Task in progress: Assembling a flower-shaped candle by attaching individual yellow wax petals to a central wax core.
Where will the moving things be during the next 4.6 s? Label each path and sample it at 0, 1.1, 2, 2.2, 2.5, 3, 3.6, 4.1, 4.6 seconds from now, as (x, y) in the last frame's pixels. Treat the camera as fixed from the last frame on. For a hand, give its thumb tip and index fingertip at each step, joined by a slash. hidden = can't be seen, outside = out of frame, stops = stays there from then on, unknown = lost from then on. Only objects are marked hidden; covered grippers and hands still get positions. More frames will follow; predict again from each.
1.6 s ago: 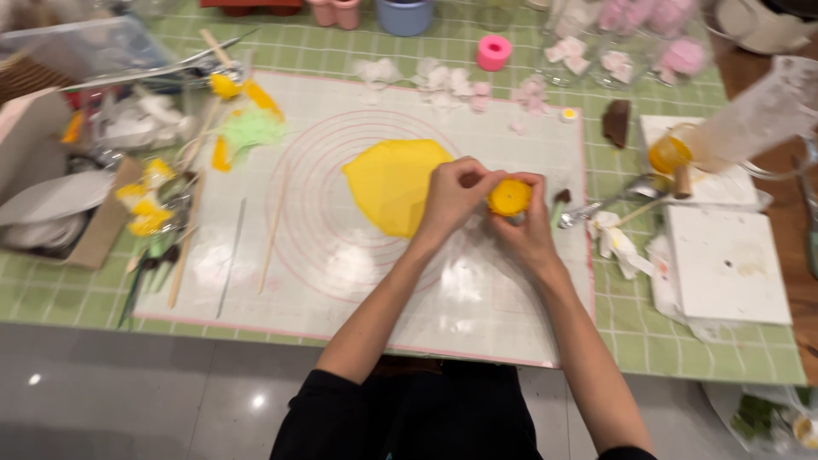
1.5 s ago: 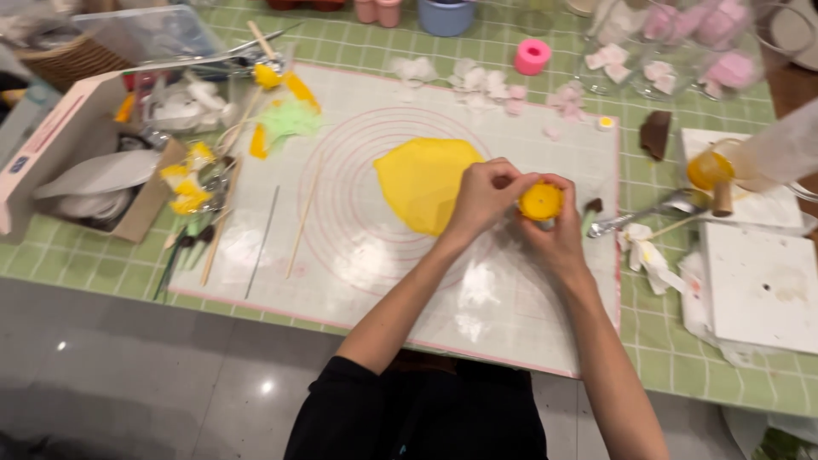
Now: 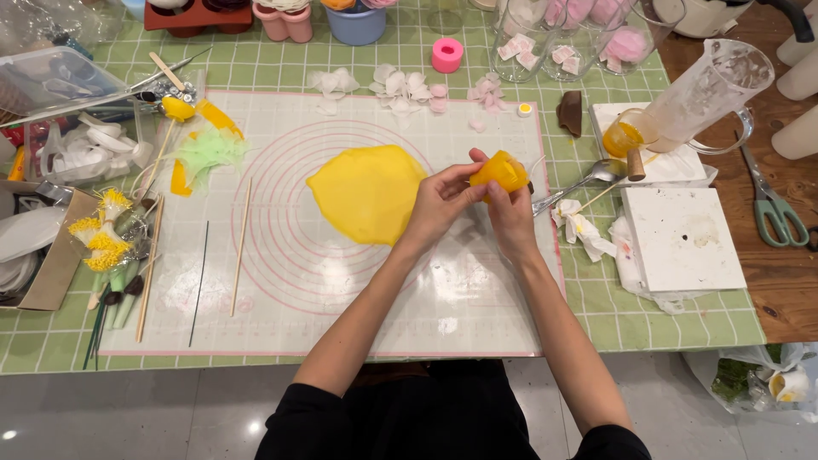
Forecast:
yellow cylindrical wax flower core: (501, 174) (487, 166) (484, 174) (475, 187) (478, 193) (490, 179) (497, 175) (502, 170) (507, 173)
left hand: (481, 188)/(485, 165) (474, 184)/(473, 161) (453, 174)/(478, 158) (443, 177)/(472, 169) (457, 175)/(476, 170) (484, 205)/(485, 163) (468, 185)/(471, 162) (169, 131)/(168, 130) (223, 122)/(230, 115)
right hand: (492, 182)/(488, 154) (486, 185)/(488, 162) (468, 197)/(500, 163) (461, 211)/(501, 153) (448, 213)/(476, 169) (470, 190)/(502, 147) (471, 190)/(506, 160) (477, 185)/(486, 168) (483, 185)/(491, 165)

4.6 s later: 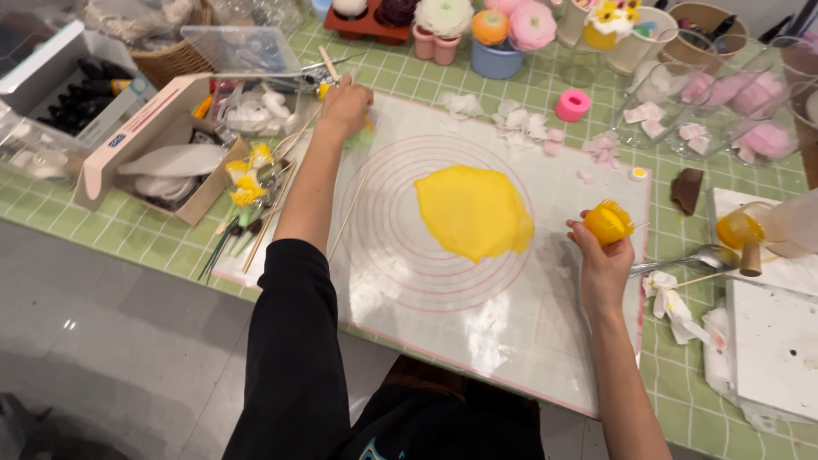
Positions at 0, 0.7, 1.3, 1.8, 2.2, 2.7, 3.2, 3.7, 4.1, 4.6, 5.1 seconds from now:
yellow cylindrical wax flower core: (608, 222) (621, 231) (618, 235) (657, 239) (687, 238) (640, 230) hidden hidden hidden (618, 227) (630, 226)
long fringed yellow wax strip: (368, 123) (401, 58) (576, 206) (617, 211) (657, 198) (799, 214) (785, 212) (784, 208) (784, 205) (784, 201) (795, 200)
left hand: (355, 111)/(363, 107) (393, 71)/(390, 61) (577, 206)/(577, 202) (601, 215)/(596, 203) (646, 194)/(639, 189) (799, 200)/(808, 192) (770, 196)/(774, 201) (755, 203)/(759, 206) (757, 201)/(760, 204) (771, 195)/(782, 189) (787, 188)/(780, 189)
right hand: (580, 227)/(594, 210) (599, 232)/(604, 219) (583, 246)/(600, 202) (647, 245)/(631, 202) (678, 240)/(661, 209) (629, 222)/(617, 212) (605, 216)/(594, 205) (603, 222)/(591, 210) (605, 221)/(596, 209) (601, 216)/(591, 209) (620, 215)/(607, 206)

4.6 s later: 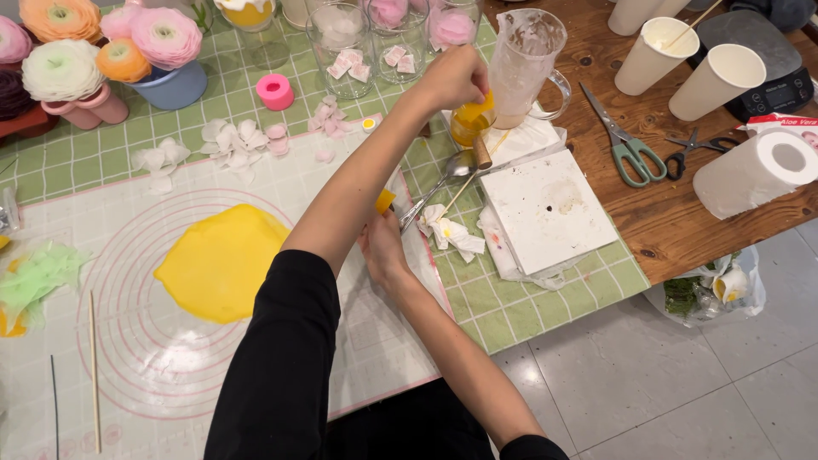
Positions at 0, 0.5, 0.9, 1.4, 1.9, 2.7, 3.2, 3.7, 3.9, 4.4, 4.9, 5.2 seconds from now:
yellow cylindrical wax flower core: (385, 201) (390, 196) (398, 189) (395, 180) (345, 215) (342, 212) (344, 210) (346, 210) (349, 211) (349, 216) (342, 224) (311, 242)
long fringed yellow wax strip: (477, 110) (479, 106) (483, 108) (470, 96) (295, 188) (302, 234) (304, 235) (307, 252) (311, 254) (303, 251) (290, 250) (275, 258)
left hand: (478, 100)/(482, 91) (481, 90)/(479, 93) (494, 86)/(480, 93) (479, 77)/(475, 86) (279, 174)/(282, 180) (286, 229)/(287, 234) (286, 229)/(290, 234) (299, 236)/(314, 238) (305, 238)/(323, 240) (298, 244)/(307, 241) (280, 256)/(275, 232) (259, 262)/(259, 231)
right hand: (363, 201)/(354, 198) (373, 193)/(361, 189) (391, 189)/(375, 184) (396, 192)/(384, 183) (352, 212)/(331, 213) (309, 242)/(337, 202) (315, 238)/(341, 201) (319, 232)/(344, 192) (324, 233)/(348, 192) (324, 237)/(348, 193) (328, 246)/(335, 220) (311, 263)/(305, 242)

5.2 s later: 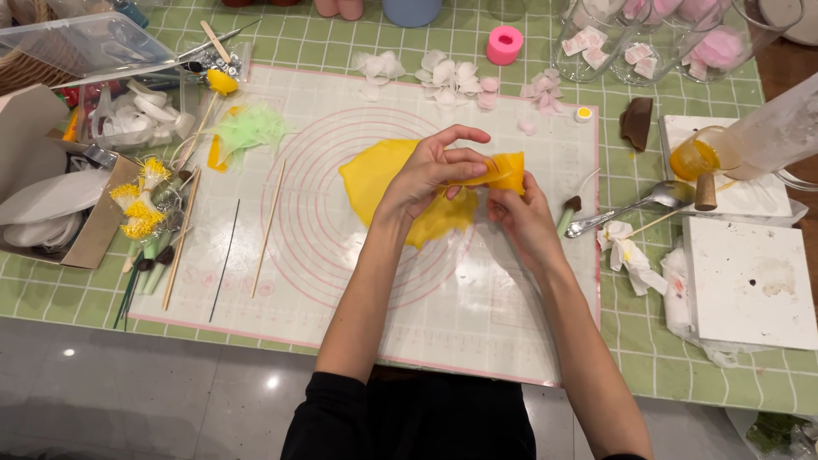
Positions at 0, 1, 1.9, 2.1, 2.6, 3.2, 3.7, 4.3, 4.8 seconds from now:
long fringed yellow wax strip: (491, 170) (491, 163) (497, 162) (502, 163) (507, 165) stops
left hand: (480, 167)/(484, 140) (490, 161)/(483, 131) (512, 174)/(513, 153) (516, 176)/(513, 158) (518, 172)/(514, 165) (519, 170)/(517, 170) (508, 173)/(512, 147) (492, 181)/(491, 171) (502, 175)/(494, 169)
right hand: (498, 192)/(498, 171) (515, 174)/(491, 167) (529, 171)/(511, 156) (532, 172)/(514, 156) (538, 174)/(522, 155) (535, 176)/(523, 158) (536, 174)/(514, 157) stops

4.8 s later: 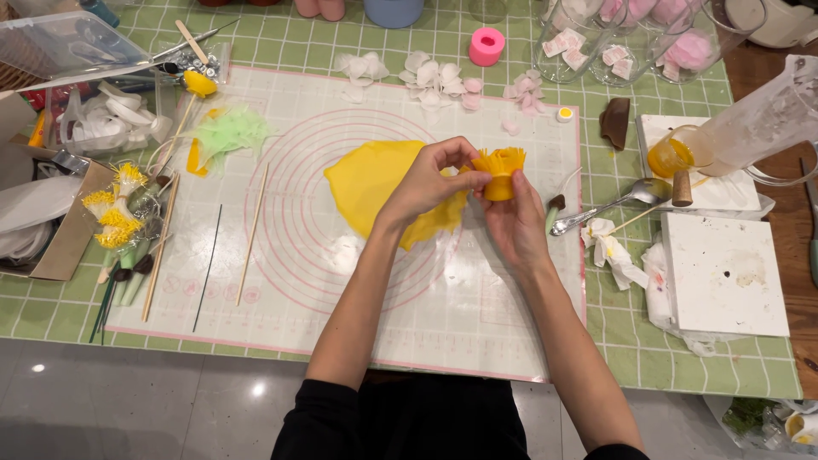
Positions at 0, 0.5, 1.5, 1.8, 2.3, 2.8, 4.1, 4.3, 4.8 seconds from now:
yellow cylindrical wax flower core: (500, 176) (498, 178) (497, 181) (501, 181) (502, 180) (526, 174) (515, 177) stops
long fringed yellow wax strip: (493, 162) (493, 164) (495, 170) (498, 170) (504, 169) (513, 167) (500, 173) stops
left hand: (487, 178)/(479, 172) (490, 176)/(472, 174) (491, 182)/(495, 170) (491, 184)/(490, 175) (495, 172)/(491, 171) (502, 187)/(487, 151) (502, 192)/(498, 148) (500, 198)/(497, 144) (502, 200)/(497, 137)
right hand: (522, 171)/(495, 159) (515, 174)/(487, 166) (518, 177)/(487, 167) (506, 184)/(490, 159) (507, 183)/(494, 157) (558, 172)/(521, 147) (533, 181)/(516, 148) (539, 189)/(515, 146) (534, 194)/(517, 151)

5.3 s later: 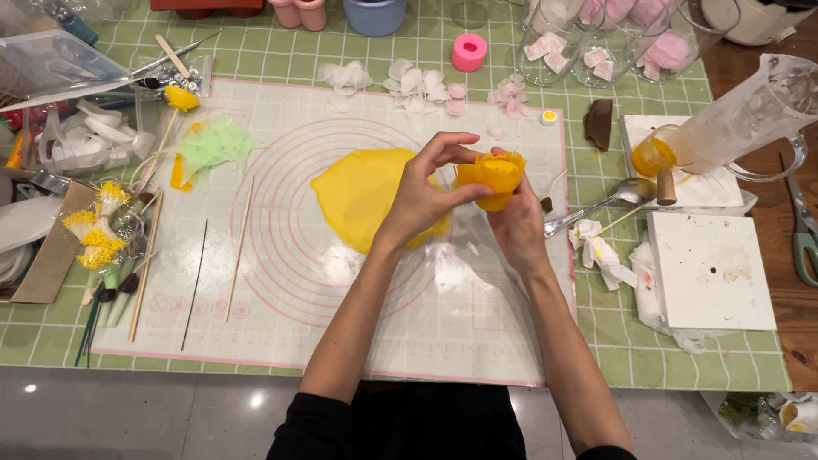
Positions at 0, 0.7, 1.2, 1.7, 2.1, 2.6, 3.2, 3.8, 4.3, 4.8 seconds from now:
yellow cylindrical wax flower core: (496, 180) (502, 180) (491, 176) (503, 179) (493, 183) (504, 180) (505, 178) (558, 162) (573, 160) (574, 167)
long fringed yellow wax strip: (483, 174) (493, 171) (482, 168) (497, 171) (491, 173) (502, 169) (504, 173) (559, 157) (573, 155) (574, 163)
left hand: (489, 196)/(478, 141) (488, 190)/(477, 152) (479, 182)/(462, 176) (481, 189)/(474, 174) (477, 178)/(470, 161) (497, 182)/(490, 155) (506, 198)/(505, 174) (558, 182)/(557, 157) (584, 184)/(576, 107) (589, 196)/(581, 114)
right hand: (522, 191)/(498, 150) (522, 183)/(495, 155) (517, 178)/(487, 164) (519, 175)/(494, 164) (515, 178)/(485, 171) (529, 173)/(487, 162) (534, 180)/(494, 163) (581, 169)/(551, 147) (605, 171)/(563, 148) (600, 168)/(554, 153)

